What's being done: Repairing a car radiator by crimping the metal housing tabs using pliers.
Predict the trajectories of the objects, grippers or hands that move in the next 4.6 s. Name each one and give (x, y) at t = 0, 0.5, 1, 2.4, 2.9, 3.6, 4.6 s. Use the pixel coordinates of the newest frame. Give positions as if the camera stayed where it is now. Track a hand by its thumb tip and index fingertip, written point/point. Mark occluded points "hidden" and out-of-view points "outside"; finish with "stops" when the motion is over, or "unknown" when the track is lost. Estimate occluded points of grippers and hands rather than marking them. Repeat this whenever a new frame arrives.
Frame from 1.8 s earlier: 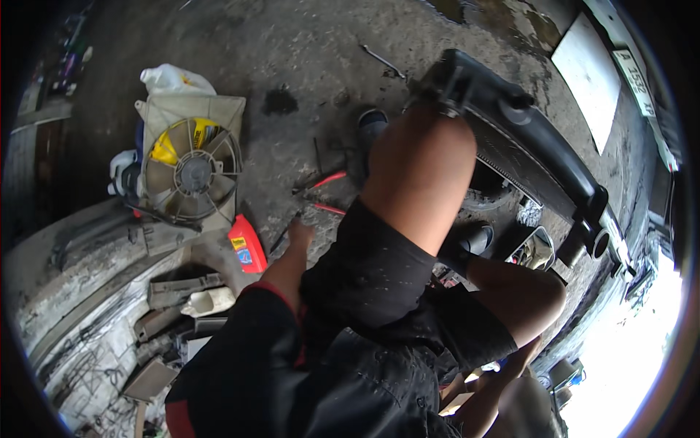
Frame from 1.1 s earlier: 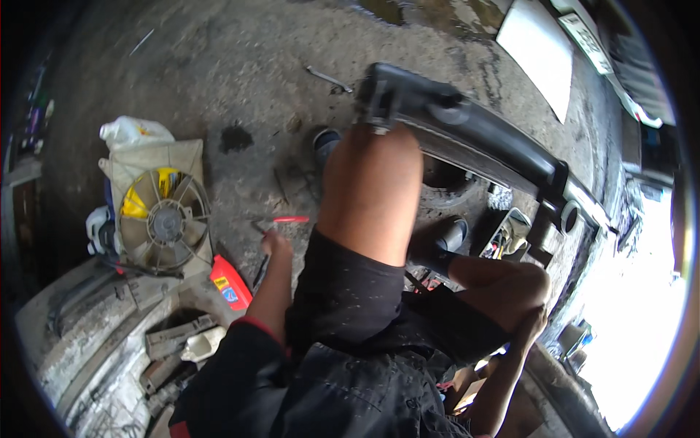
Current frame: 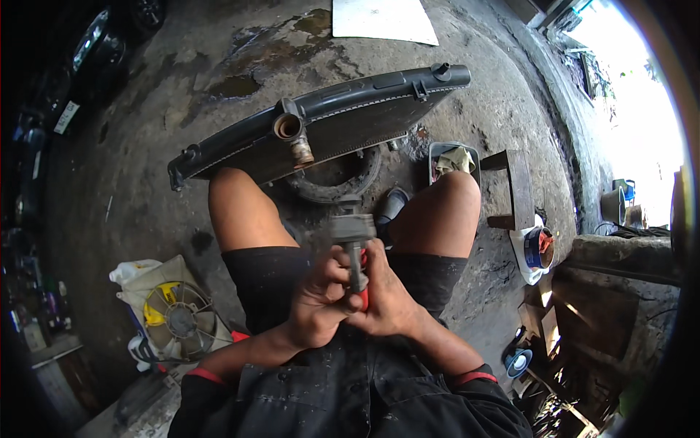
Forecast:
red-handled crimping pliers: (353, 250) (430, 252) (414, 214) (321, 153) (329, 154) (365, 154) (387, 151)
black car radiator: (323, 124) (321, 125) (332, 117) (323, 130) (326, 127) (339, 138) (346, 128)
left hand: (360, 297)/(359, 287) (346, 95)/(316, 87) (365, 81)/(322, 83) (348, 71)/(307, 100) (349, 73)/(309, 99) (373, 75)/(331, 94) (364, 74)/(330, 90)
right hand: (337, 309)/(363, 234) (399, 269)/(403, 258) (386, 250)/(392, 248) (321, 160)/(333, 156) (333, 165)/(337, 152) (343, 150)/(347, 142) (365, 156)/(372, 149)

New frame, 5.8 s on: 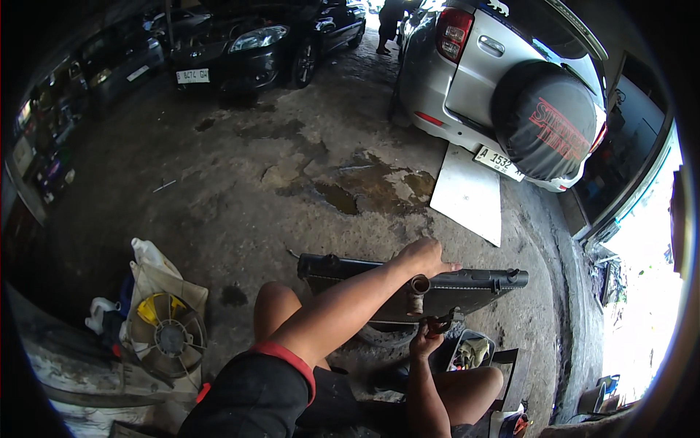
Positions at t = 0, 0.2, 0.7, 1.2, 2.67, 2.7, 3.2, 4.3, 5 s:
red-handled crimping pliers: (440, 323) (440, 325) (436, 327) (422, 324) (416, 307) (416, 308) (421, 309) (428, 309) (431, 306)
black car radiator: (410, 292) (415, 297) (419, 293) stops
right hand: (425, 321)/(426, 318) (425, 321)/(424, 319) (418, 323)/(420, 321) (410, 322)/(412, 319) (406, 316)/(413, 316) (405, 318)/(412, 319) (412, 316)/(417, 310) (416, 317)/(421, 318) (420, 309)/(425, 308)

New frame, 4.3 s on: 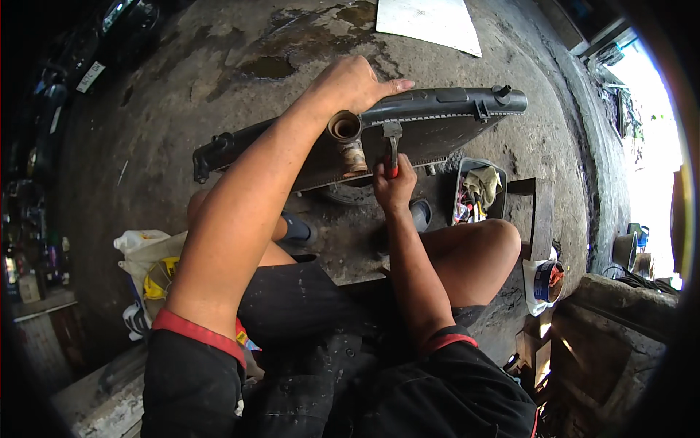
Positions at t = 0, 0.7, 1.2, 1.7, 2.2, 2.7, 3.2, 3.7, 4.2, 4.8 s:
red-handled crimping pliers: (392, 149) (396, 145) (404, 149) (406, 146) (407, 147) (409, 144) (416, 146) (423, 143) stops
black car radiator: (361, 135) (357, 137) (361, 138) (366, 140) (370, 136) (373, 137) (376, 136) (377, 134) stops
right hand: (380, 164)/(387, 163) (383, 152)/(389, 149) (392, 164)/(397, 160) (393, 149)/(397, 148) (395, 162)/(401, 160) (398, 152)/(405, 153) (405, 163)/(412, 166) (408, 152)/(414, 146) (409, 158)/(418, 164) (414, 150)/(418, 146)

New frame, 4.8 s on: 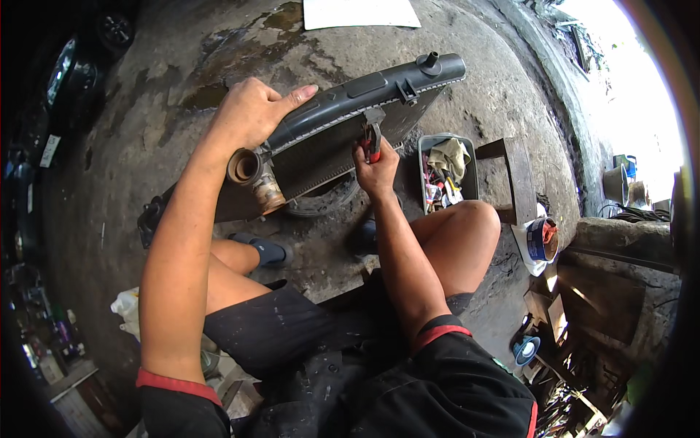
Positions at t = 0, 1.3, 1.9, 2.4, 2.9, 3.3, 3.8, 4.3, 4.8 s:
red-handled crimping pliers: (372, 134) (380, 133) (394, 127) (371, 109) (367, 109) (376, 118) (398, 115) stops
black car radiator: (306, 146) (312, 147) (310, 147) (316, 126) (328, 125) (333, 129) stops
left hand: (314, 93)/(278, 122) (309, 96)/(270, 126) (310, 90)/(274, 118) (280, 71)/(240, 98) (272, 79)/(234, 111) (277, 84)/(240, 117) (287, 87)/(251, 119) stops
right hand: (360, 148)/(363, 142) (368, 150)/(377, 153) (378, 139)/(382, 141) (368, 130)/(372, 121) (366, 127)/(374, 123) (376, 136)/(386, 137) (389, 131)/(393, 120) (386, 133)/(392, 119) (389, 128)/(394, 124)

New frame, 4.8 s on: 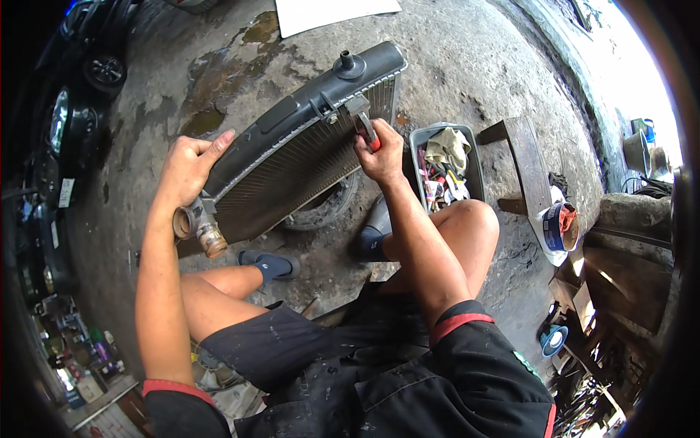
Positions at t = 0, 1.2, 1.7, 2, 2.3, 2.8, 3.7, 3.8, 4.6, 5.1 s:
red-handled crimping pliers: (363, 122) (384, 127) (381, 119) (386, 117) (386, 112) (383, 109) (392, 105) (394, 105) (406, 100) (421, 117)
black car radiator: (290, 160) (297, 166) (294, 164) (294, 160) (295, 161) (291, 158) (292, 158) (296, 156) (298, 155) (254, 170)
left hand: (230, 135)/(211, 170) (241, 145)/(217, 179) (236, 135)/(225, 164) (236, 131)/(221, 161) (236, 133)/(221, 164) (228, 131)/(220, 160) (224, 136)/(213, 169) (226, 135)/(216, 166) (228, 136)/(213, 167) (209, 148)/(201, 178)
right hand: (360, 138)/(364, 132) (372, 143)/(375, 133) (372, 140)/(383, 142) (377, 138)/(382, 133) (374, 128)/(381, 126) (376, 130)/(381, 128) (382, 127)/(388, 130) (383, 125)/(391, 128) (394, 124)/(399, 125) (396, 132)/(398, 132)

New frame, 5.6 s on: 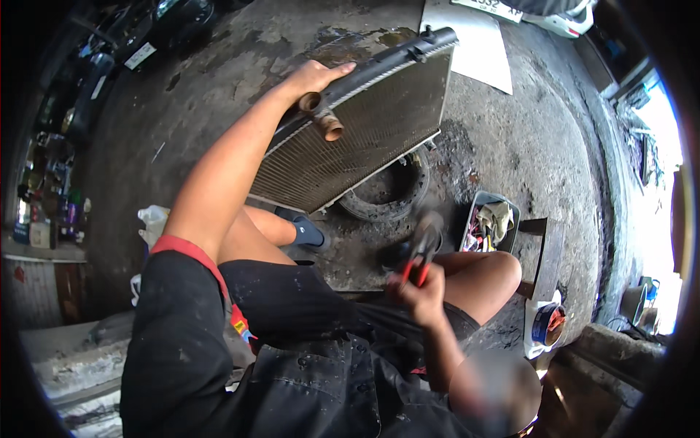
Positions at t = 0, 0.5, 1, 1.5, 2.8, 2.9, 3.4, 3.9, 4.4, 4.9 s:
red-handled crimping pliers: (421, 250) (367, 288) (369, 194) (338, 174) (294, 173) (293, 172) (294, 164) (298, 168) (303, 176) (310, 185)
black car radiator: (350, 126) (342, 150) (353, 139) (352, 138) (355, 130) (352, 131) (354, 139) (343, 139) (354, 137) (350, 139)
left hand: (355, 71)/(333, 92) (333, 130)/(313, 125) (375, 109)/(336, 112) (372, 109)/(333, 116) (380, 81)/(363, 82) (370, 81)/(358, 80) (370, 66)/(350, 77) (366, 73)/(357, 67) (361, 87)/(360, 74) (365, 110)/(363, 93)
right hand: (393, 275)/(403, 281) (360, 320)/(364, 315) (360, 216)/(369, 213) (331, 188)/(336, 182) (299, 196)/(304, 185) (296, 194)/(301, 183) (289, 188)/(295, 178) (294, 196)/(306, 193) (299, 198)/(307, 192) (304, 203)/(314, 198)

